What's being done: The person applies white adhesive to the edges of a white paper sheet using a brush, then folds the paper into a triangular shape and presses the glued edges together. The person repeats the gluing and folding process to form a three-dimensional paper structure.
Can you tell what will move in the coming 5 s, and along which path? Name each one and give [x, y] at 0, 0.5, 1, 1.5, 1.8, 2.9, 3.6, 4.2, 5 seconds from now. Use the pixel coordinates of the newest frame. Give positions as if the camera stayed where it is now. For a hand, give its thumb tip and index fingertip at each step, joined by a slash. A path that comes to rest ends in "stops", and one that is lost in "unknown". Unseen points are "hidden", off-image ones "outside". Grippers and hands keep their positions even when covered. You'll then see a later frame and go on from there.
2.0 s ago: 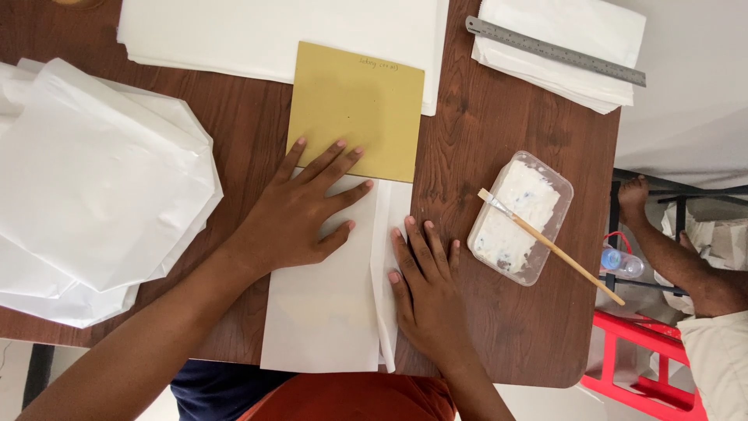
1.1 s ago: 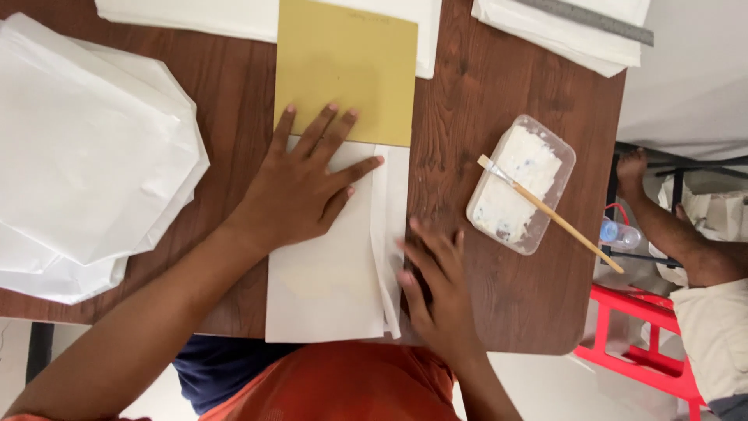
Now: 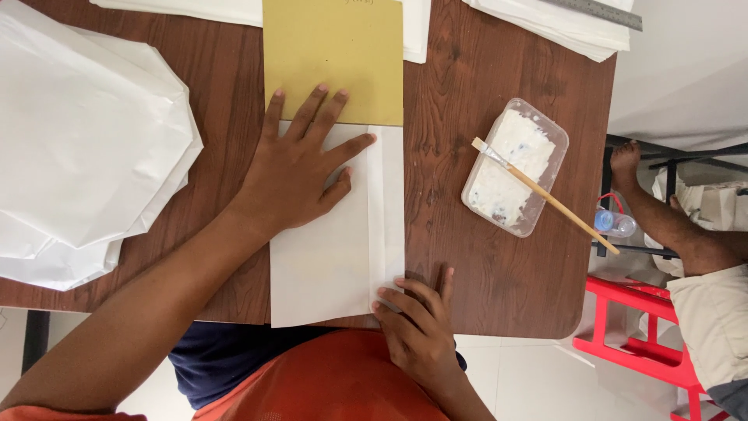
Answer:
folded white paper sheet: [338, 226] [337, 225] [337, 229] [338, 231] [338, 235] [343, 234] [342, 225] [339, 193] [339, 177]
left hand: [348, 167]/[366, 137] [349, 166]/[368, 133] [350, 169]/[369, 127] [349, 171]/[366, 129] [344, 169]/[351, 135] [313, 320]/[337, 313] [299, 277]/[328, 241] [335, 240]/[356, 193] [354, 182]/[349, 185]
right hand: [383, 308]/[375, 311] [379, 333]/[384, 330] [361, 251]/[368, 181] [364, 384]/[364, 300] [388, 401]/[372, 322] [462, 284]/[441, 281] [456, 278]/[437, 275] [384, 224]/[377, 230] [362, 192]/[370, 202]

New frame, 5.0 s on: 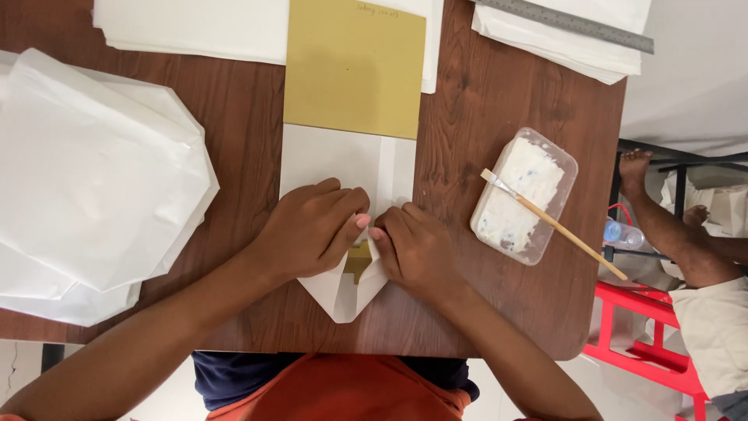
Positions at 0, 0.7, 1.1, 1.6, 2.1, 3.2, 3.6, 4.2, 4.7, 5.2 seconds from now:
folded white paper sheet: [348, 213] [352, 196] [352, 194] [352, 195] [351, 200] [351, 202] [353, 200] [352, 200] [352, 203] [352, 213]
left hand: [364, 220]/[359, 220] [364, 210]/[369, 217] [380, 222]/[382, 209] [379, 207]/[368, 208] [351, 205]/[344, 214] [345, 185]/[341, 188] [349, 186]/[342, 189] [337, 176]/[336, 179] [346, 193]/[345, 182] [342, 189]/[348, 187]
right hand: [371, 227]/[378, 235] [374, 224]/[375, 226] [374, 226]/[381, 227] [374, 224]/[375, 226] [375, 209]/[371, 216] [364, 194]/[364, 198] [363, 191]/[364, 198] [365, 191]/[365, 190] [366, 194]/[370, 192] [321, 334]/[323, 248]

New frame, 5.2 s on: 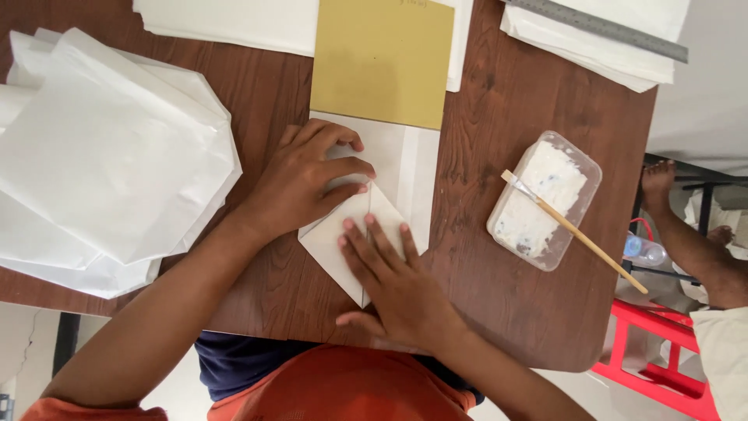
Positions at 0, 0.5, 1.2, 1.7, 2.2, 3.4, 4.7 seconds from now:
left hand: [361, 180]/[367, 177] [363, 188]/[364, 192] [349, 203]/[363, 190] [351, 201]/[357, 180] [347, 202]/[349, 201] [335, 214]/[345, 224] [334, 221]/[340, 226]
right hand: [332, 322]/[338, 237] [340, 370]/[336, 306] [370, 279]/[378, 221] [475, 263]/[471, 255] [393, 214]/[395, 200] [410, 212]/[398, 221] [392, 223]/[382, 218]

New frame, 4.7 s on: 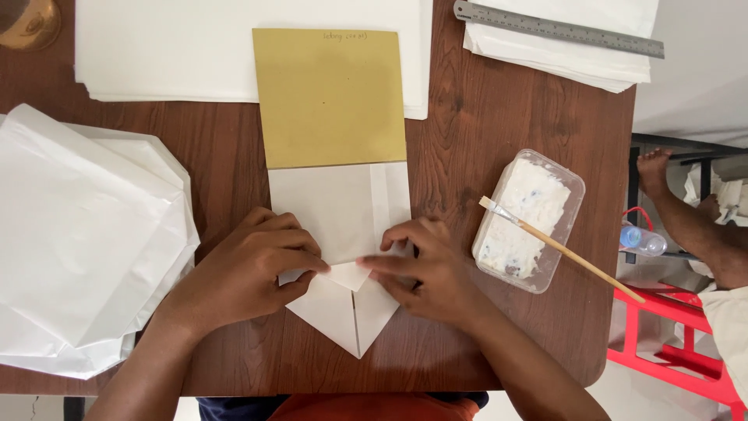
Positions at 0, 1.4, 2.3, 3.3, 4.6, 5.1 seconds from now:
folded white paper sheet: [345, 248] [350, 254] [350, 252] [352, 261] stops
left hand: [311, 273]/[317, 277] [336, 294]/[342, 281] [352, 291]/[334, 282] [316, 284]/[311, 280] [352, 234]/[345, 239] [348, 240]/[349, 230]
right hand: [371, 268]/[359, 266] [363, 292]/[362, 294] [378, 258]/[389, 235] [385, 291]/[361, 276] [366, 255]/[377, 249] [452, 310]/[445, 307]

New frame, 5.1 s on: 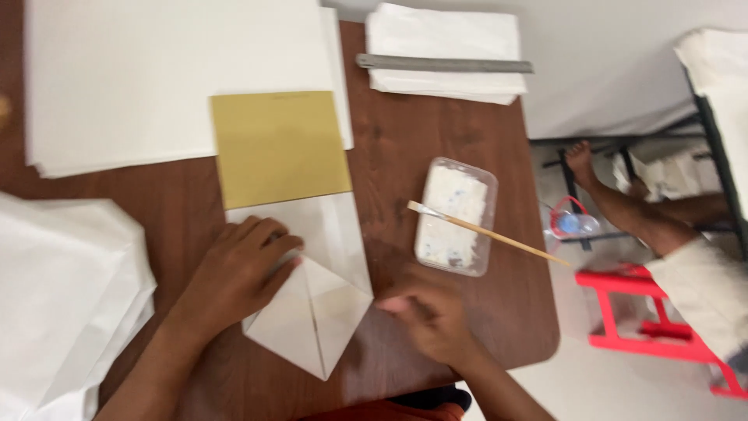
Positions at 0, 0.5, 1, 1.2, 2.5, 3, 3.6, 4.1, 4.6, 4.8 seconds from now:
folded white paper sheet: [306, 276] [303, 275] [303, 269] [305, 259] [304, 260] [306, 270] stops
wooden glue brush: [489, 234] [486, 235] [582, 246] [550, 256] [584, 248] [524, 235] [399, 304] [405, 303] [395, 306] [409, 309]
left hand: [295, 258]/[295, 249] [300, 277]/[301, 257] [305, 257]/[301, 256] [304, 254]/[297, 253] [295, 257]/[289, 253] [309, 250]/[298, 250] [310, 251]/[299, 256] [301, 249]/[295, 253] [309, 246]/[297, 255] [308, 245]/[298, 255]
right hand: [399, 301]/[395, 301] [543, 248]/[517, 248] [590, 255]/[569, 246] [554, 270]/[536, 261] [616, 261]/[585, 266] [576, 222]/[557, 231] [454, 317]/[444, 309] [441, 318]/[432, 307] [438, 320]/[435, 309] [454, 321]/[445, 311]

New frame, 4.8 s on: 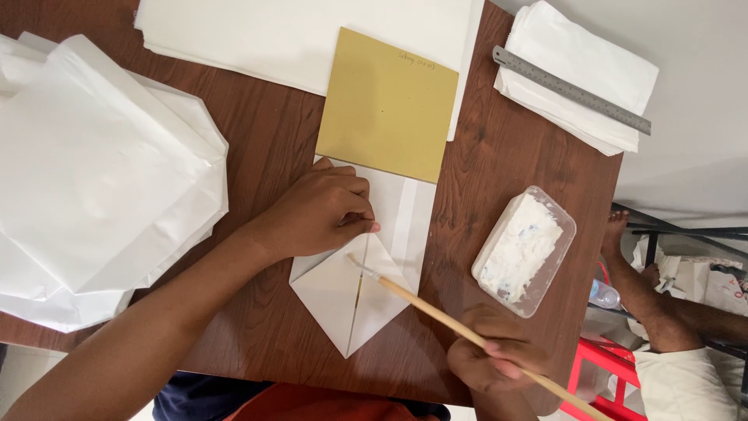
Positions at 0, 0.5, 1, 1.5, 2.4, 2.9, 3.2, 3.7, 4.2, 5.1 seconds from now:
folded white paper sheet: [361, 248] [362, 250] [362, 251] [363, 250] [364, 250] [366, 249] [365, 251] [366, 249] [373, 258] [365, 261]
wooden glue brush: [479, 339] [494, 337] [509, 337] [524, 343] [508, 319] [505, 315] [484, 309] [509, 336] [587, 254] [552, 244]
left hand: [378, 226]/[363, 232] [377, 229]/[363, 234] [377, 226]/[362, 231] [377, 224]/[363, 229] [378, 224]/[363, 233] [382, 214]/[355, 229] [381, 211]/[365, 234] [373, 208]/[363, 234] [341, 244]/[331, 251] [322, 262]/[321, 267]
right hand: [514, 366]/[500, 349] [522, 361]/[507, 344] [533, 355]/[511, 339] [550, 363]/[528, 345] [528, 321]/[513, 316] [521, 321]/[506, 312] [511, 318]/[498, 314] [536, 344]/[521, 331] [629, 271]/[620, 263] [597, 264]/[563, 271]

